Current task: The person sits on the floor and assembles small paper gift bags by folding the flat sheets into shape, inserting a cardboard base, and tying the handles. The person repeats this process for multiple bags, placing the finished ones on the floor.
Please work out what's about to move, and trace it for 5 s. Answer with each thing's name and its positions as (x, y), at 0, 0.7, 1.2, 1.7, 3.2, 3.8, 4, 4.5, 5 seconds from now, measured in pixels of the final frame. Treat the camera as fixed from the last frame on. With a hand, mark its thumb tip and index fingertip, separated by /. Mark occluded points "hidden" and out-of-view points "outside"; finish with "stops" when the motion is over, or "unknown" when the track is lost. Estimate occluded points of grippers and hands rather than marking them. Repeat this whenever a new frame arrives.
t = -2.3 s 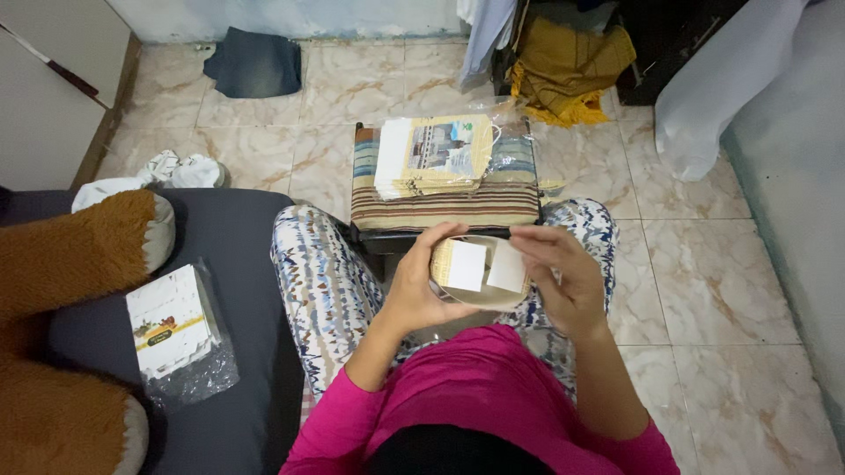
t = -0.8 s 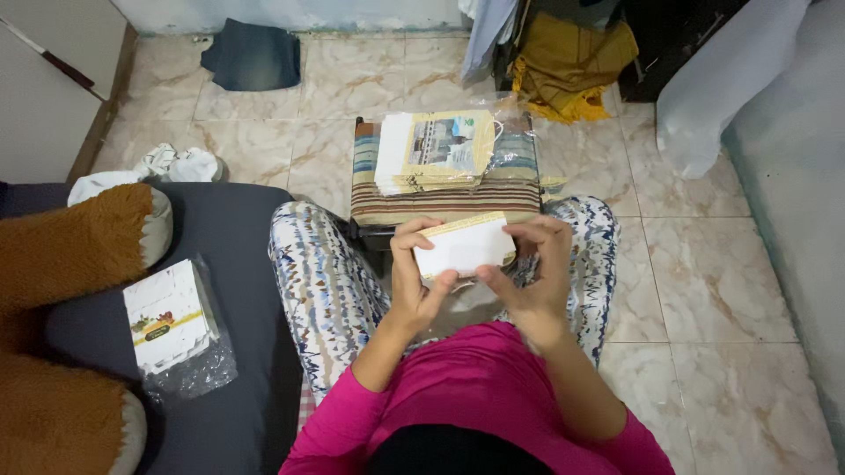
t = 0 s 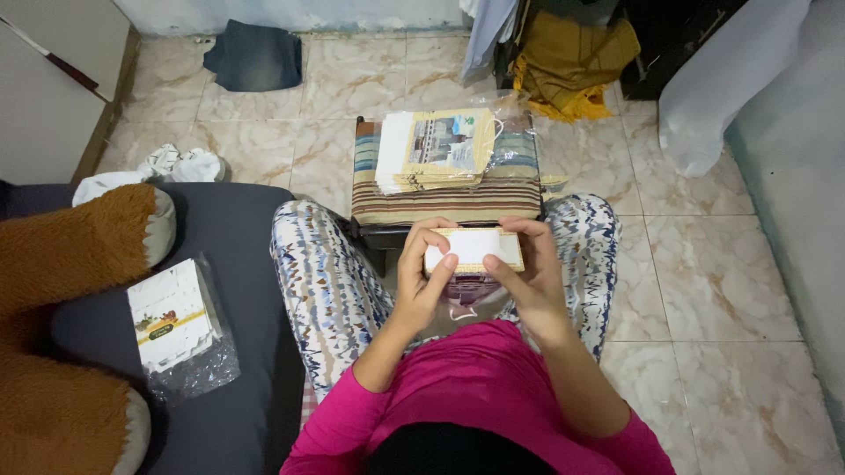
cream paper gift bag with cord handle: (471, 260) (459, 258) (469, 254) (448, 239) (443, 234) (460, 245) (464, 250) stops
left hand: (455, 257)/(447, 254) (439, 252)/(429, 237) (462, 261)/(444, 229) (468, 273)/(442, 234) (470, 271)/(453, 240) (469, 268)/(428, 223) (473, 278)/(427, 219) (458, 269)/(430, 218) (445, 254)/(441, 228)
right hand: (486, 262)/(506, 227) (479, 254)/(501, 212) (486, 251)/(493, 216) (489, 264)/(503, 240) (486, 253)/(501, 241) (479, 263)/(500, 223) (481, 263)/(501, 208) (470, 268)/(491, 224) (470, 259)/(486, 227)

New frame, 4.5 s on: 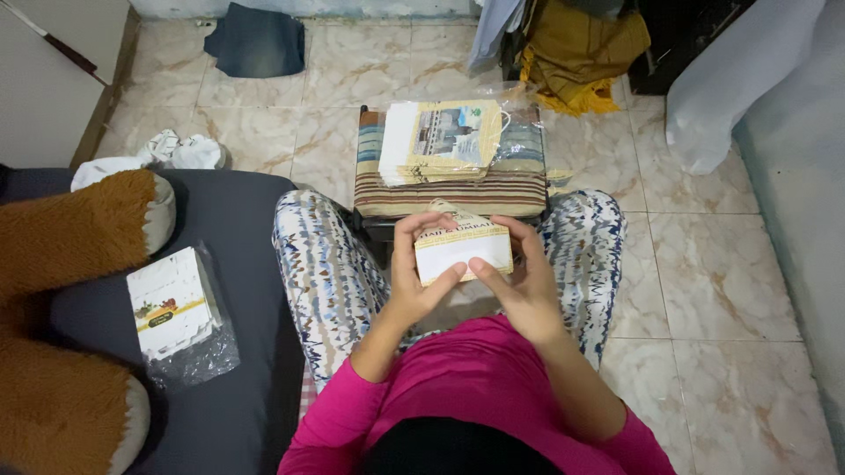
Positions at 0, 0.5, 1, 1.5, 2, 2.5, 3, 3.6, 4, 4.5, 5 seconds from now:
cream paper gift bag with cord handle: (463, 247) (464, 250) (463, 251) (452, 250) (469, 256) (478, 196) (510, 204) (446, 232) (447, 260) (477, 229) (481, 237)
left hand: (462, 265)/(434, 214) (449, 250)/(445, 224) (454, 251)/(445, 225) (434, 237)/(429, 216) (455, 281)/(465, 226) (463, 254)/(415, 207) (488, 271)/(409, 202) (488, 287)/(458, 228) (436, 306)/(440, 229) (465, 251)/(405, 197) (488, 281)/(460, 221)
right hand: (474, 265)/(496, 221) (474, 256)/(490, 224) (475, 256)/(487, 226) (456, 283)/(488, 218) (469, 284)/(483, 224) (505, 245)/(546, 200) (490, 253)/(531, 214) (459, 284)/(487, 223) (501, 267)/(516, 202) (495, 242)/(534, 207) (495, 263)/(505, 225)

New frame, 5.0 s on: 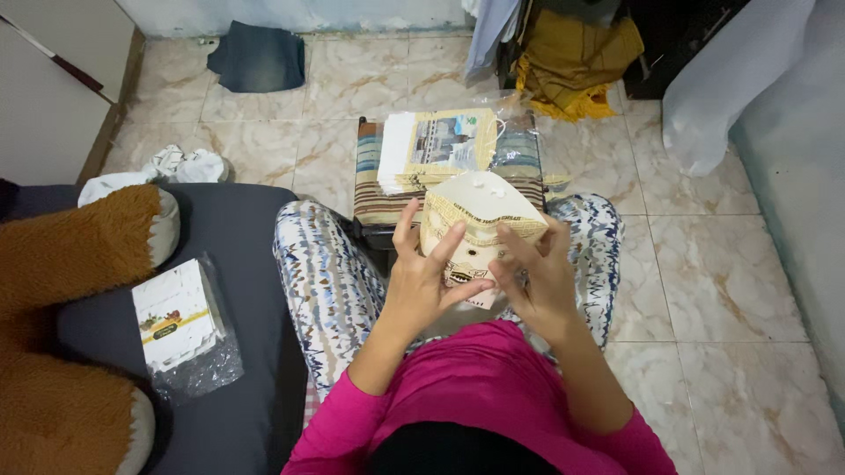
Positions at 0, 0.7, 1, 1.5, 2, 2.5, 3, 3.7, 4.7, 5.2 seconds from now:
cream paper gift bag with cord handle: (479, 240) (485, 257) (486, 262) (483, 271) (468, 245) (467, 239) (459, 205) (458, 194) (459, 200) (456, 189)
left hand: (487, 283)/(457, 224) (494, 290)/(458, 217) (496, 294)/(462, 217) (488, 289)/(458, 235) (446, 239)/(430, 224) (456, 249)/(424, 225) (447, 227)/(424, 187) (453, 205)/(429, 183) (428, 193)/(431, 182) (422, 189)/(428, 183)
right hand: (494, 266)/(503, 227) (480, 277)/(504, 223) (484, 278)/(504, 233) (486, 275)/(492, 243) (476, 258)/(508, 217) (490, 240)/(502, 214) (490, 212)/(489, 191) (471, 207)/(486, 177) (492, 187)/(485, 176) (456, 207)/(451, 193)

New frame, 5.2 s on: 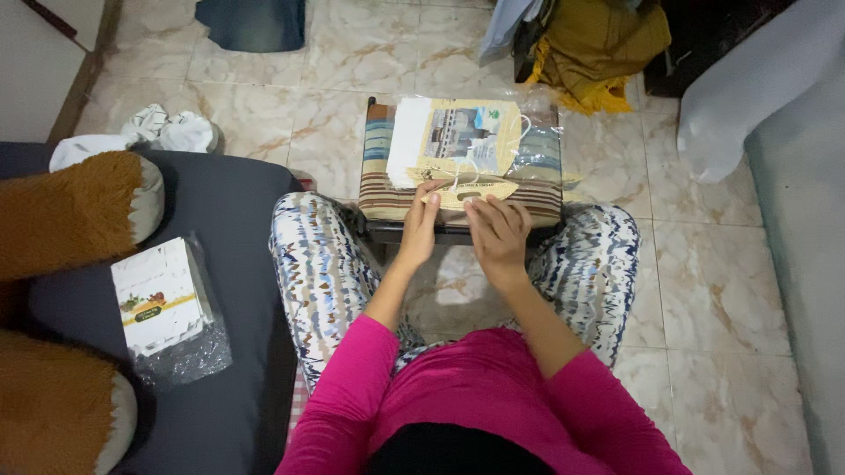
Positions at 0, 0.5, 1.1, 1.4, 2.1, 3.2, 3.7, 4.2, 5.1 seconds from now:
cream paper gift bag with cord handle: (471, 197) (473, 201) (473, 203) (475, 200) (473, 199) (476, 211) (491, 212) (487, 218) (473, 206)
left hand: (433, 194)/(440, 185) (438, 199)/(443, 186) (433, 200)/(445, 186) (437, 201)/(444, 188) (434, 200)/(440, 186) (474, 232)/(455, 196) (472, 253)/(454, 206) (473, 242)/(459, 196) (453, 208)/(448, 186)
right hand: (469, 218)/(467, 204) (458, 222)/(452, 215) (447, 226)/(441, 215) (472, 225)/(467, 217) (498, 212)/(507, 198) (487, 217)/(488, 210) (511, 213)/(517, 208) (503, 193)/(501, 186) (484, 224)/(502, 189)

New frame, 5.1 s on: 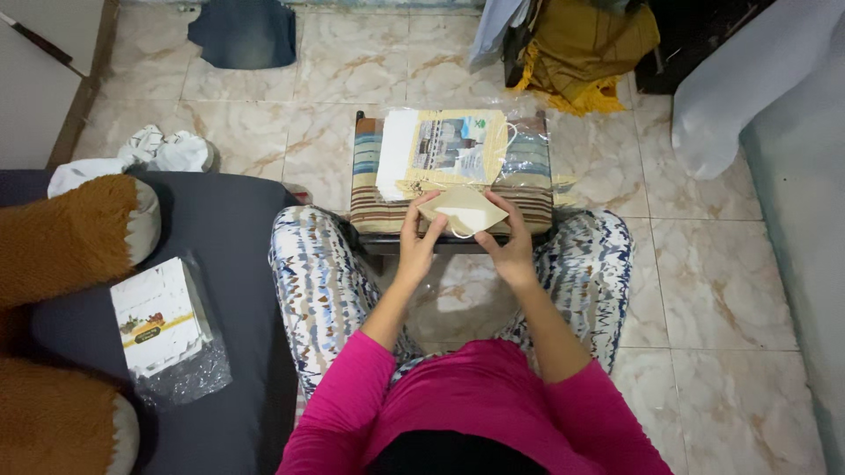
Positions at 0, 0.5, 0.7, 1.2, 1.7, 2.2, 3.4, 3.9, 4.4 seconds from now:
left hand: (444, 217)/(438, 195) (446, 210)/(441, 197) (448, 210)/(446, 196) (439, 205)/(441, 191) (426, 206)/(438, 185) (450, 213)/(440, 192) (461, 227)/(455, 201) (461, 220)/(453, 194) (466, 213)/(453, 195)
right hand: (475, 232)/(491, 196) (479, 211)/(494, 197) (482, 206)/(494, 196) (457, 234)/(458, 220) (468, 232)/(465, 221) (492, 220)/(500, 216) (478, 219)/(480, 216) (488, 209)/(492, 200) (486, 203)/(487, 193)

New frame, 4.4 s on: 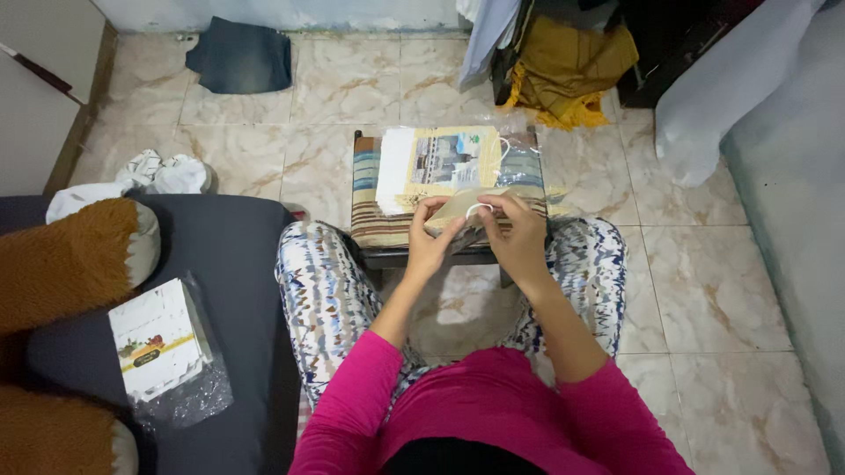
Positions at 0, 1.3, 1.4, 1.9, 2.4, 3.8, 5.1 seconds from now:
cream paper gift bag with cord handle: (463, 214) (459, 221) (459, 222) (460, 234) (476, 242) (470, 229) (465, 232)
left hand: (462, 220)/(449, 203) (459, 220)/(460, 208) (461, 222)/(461, 211) (457, 223)/(454, 216) (464, 232)/(462, 226) (458, 246)/(459, 226) (454, 245)/(442, 229)
right hand: (481, 208)/(482, 198) (474, 206)/(481, 192) (473, 206)/(480, 186) (466, 222)/(473, 214) (476, 227)/(480, 232) (481, 245)/(486, 220) (495, 251)/(496, 228)

